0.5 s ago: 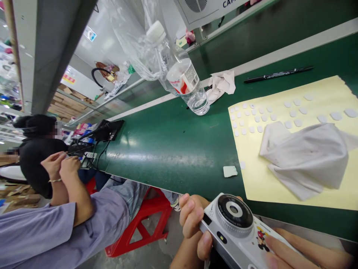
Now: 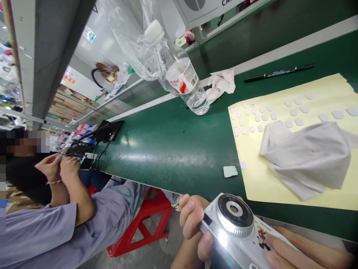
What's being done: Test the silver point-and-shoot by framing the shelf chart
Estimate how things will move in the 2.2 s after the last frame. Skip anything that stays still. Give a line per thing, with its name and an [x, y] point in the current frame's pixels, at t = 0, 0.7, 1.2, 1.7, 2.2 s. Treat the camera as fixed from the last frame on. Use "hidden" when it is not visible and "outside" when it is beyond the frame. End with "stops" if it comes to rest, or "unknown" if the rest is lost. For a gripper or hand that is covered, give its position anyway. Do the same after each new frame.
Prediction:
silver point-and-shoot camera: [260, 207] [293, 130] [277, 130] stops

